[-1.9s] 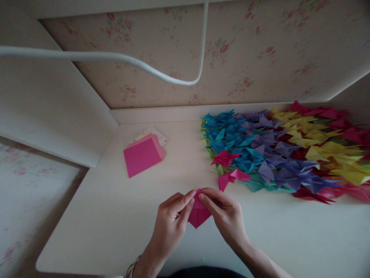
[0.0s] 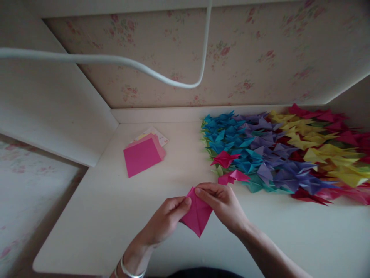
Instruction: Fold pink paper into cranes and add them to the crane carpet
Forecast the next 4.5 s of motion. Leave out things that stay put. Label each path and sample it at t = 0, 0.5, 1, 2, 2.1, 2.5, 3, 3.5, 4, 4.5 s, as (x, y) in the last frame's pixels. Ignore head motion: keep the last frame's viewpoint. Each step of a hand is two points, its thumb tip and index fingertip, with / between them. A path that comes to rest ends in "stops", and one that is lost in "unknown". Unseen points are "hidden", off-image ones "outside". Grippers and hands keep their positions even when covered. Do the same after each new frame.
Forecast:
folded pink origami paper: (197, 212) (194, 213) (195, 214) (193, 208) (194, 209) (192, 213) (189, 221) (189, 205) (193, 215) (198, 222)
left hand: (193, 198)/(187, 217) (185, 200)/(188, 225) (198, 212)/(189, 222) (193, 194)/(193, 211) (190, 191)/(190, 207) (187, 191)/(187, 200) (190, 196)/(189, 183) (192, 212)/(198, 214) (196, 214)/(196, 222) (189, 222)/(199, 214)
right hand: (195, 189)/(194, 200) (195, 189)/(195, 202) (193, 193)/(189, 201) (198, 193)/(193, 195) (198, 193)/(193, 196) (199, 192)/(194, 199) (204, 213)/(194, 211) (201, 204)/(202, 217) (201, 206)/(198, 218) (214, 211)/(210, 212)

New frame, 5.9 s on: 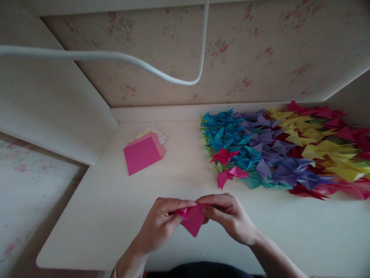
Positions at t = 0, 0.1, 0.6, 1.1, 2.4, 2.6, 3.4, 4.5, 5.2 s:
folded pink origami paper: (193, 217) (195, 220) (201, 219) (196, 210) (194, 207) (192, 205) (198, 209) stops
left hand: (191, 211)/(200, 205) (190, 216)/(201, 208) (189, 224)/(202, 220) (192, 209)/(197, 196) (192, 198)/(195, 207) (191, 195)/(194, 206) (184, 192)/(185, 200) (189, 197)/(194, 205) (197, 207)/(197, 212)
right hand: (201, 208)/(194, 208) (204, 209)/(199, 211) (213, 204)/(210, 207) (207, 204)/(203, 202) (193, 208)/(191, 192) (193, 208)/(189, 194) (197, 197)/(195, 191) (198, 195)/(194, 195) (197, 196)/(194, 191)

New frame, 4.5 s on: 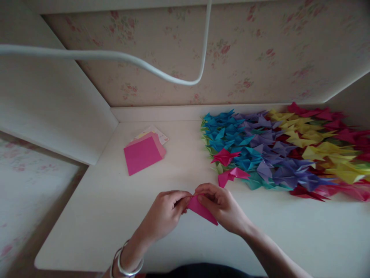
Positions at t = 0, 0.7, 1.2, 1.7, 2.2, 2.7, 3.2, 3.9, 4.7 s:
folded pink origami paper: (201, 208) (201, 209) (201, 205) (198, 193) (193, 188) (188, 191) (186, 187) (187, 188) (197, 190)
left hand: (190, 198)/(195, 206) (198, 208)/(197, 213) (192, 200)/(198, 197) (197, 201)/(201, 194) (192, 189)/(196, 182) (190, 190)/(192, 178) (184, 187)/(187, 175) (187, 190)/(191, 178) (189, 192)/(198, 177)
right hand: (199, 196)/(195, 195) (197, 197)/(195, 192) (197, 195)/(197, 187) (202, 182)/(203, 177) (200, 180)/(199, 179) (194, 183)/(194, 174) (195, 191)/(194, 174) (191, 196)/(189, 183) (204, 191)/(194, 180)

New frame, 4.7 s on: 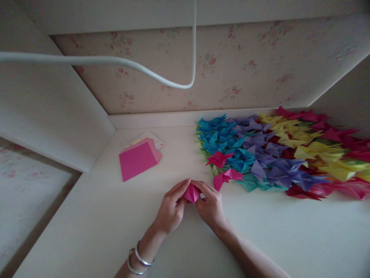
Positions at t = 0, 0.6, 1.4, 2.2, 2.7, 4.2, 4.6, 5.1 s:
folded pink origami paper: (191, 193) (190, 188) (187, 187) (188, 185) (188, 183) (190, 184) stops
left hand: (184, 196)/(192, 180) (185, 189)/(192, 180) (186, 183)/(184, 176) (189, 183)/(190, 182) (186, 182)/(185, 176) (184, 185)/(188, 181) stops
right hand: (199, 193)/(188, 182) (198, 189)/(189, 181) (191, 184)/(185, 177) (192, 181)/(191, 174) (194, 181)/(189, 180) (198, 188)/(192, 183) (193, 187)/(190, 189) (195, 184)/(193, 180)

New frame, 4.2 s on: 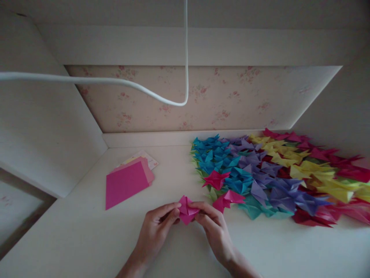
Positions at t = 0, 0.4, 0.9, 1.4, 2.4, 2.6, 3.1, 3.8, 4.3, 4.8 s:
folded pink origami paper: (186, 210) (184, 213) (186, 213) (183, 206) (181, 209) (183, 210) (181, 210) (179, 216) (176, 214) (178, 212)
left hand: (179, 211)/(183, 206) (178, 210)/(183, 206) (180, 211)/(182, 207) (180, 210)/(181, 205) (175, 204)/(175, 195) (178, 207)/(181, 199) (177, 203)/(179, 196) (179, 205)/(183, 200) (173, 202)/(175, 198) (174, 204)/(173, 198)
right hand: (195, 214)/(188, 208) (190, 212)/(185, 216) (192, 209)/(189, 204) (192, 206)/(190, 205) (189, 207)/(188, 211) (191, 207)/(189, 204) (188, 210)/(185, 207) (185, 212)/(183, 211) (184, 214)/(185, 209) (187, 209)/(185, 213)

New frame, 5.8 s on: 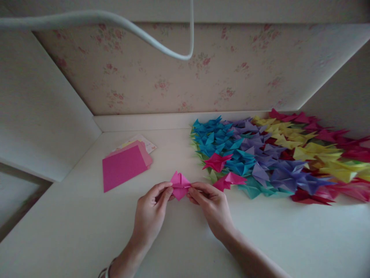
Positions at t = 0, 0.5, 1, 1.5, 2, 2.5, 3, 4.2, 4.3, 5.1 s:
folded pink origami paper: (180, 186) (179, 187) (183, 192) (183, 196) (180, 199) (174, 199) (184, 194) (187, 202) (187, 201) (183, 194)
left hand: (172, 188)/(173, 186) (172, 188)/(174, 187) (176, 191)/(177, 194) (178, 191)/(179, 182) (178, 188)/(182, 184) (175, 188)/(175, 182) (181, 196)/(184, 202) (180, 200)/(185, 194) (183, 204)/(188, 195) (182, 193)/(185, 190)
right hand: (188, 188)/(188, 187) (188, 189)/(187, 190) (189, 186)/(189, 192) (188, 190)/(187, 191) (187, 192)/(184, 191) (190, 202)/(180, 190) (189, 196)/(185, 204) (195, 196)/(194, 197) (196, 196)/(195, 196) (186, 193)/(181, 196)

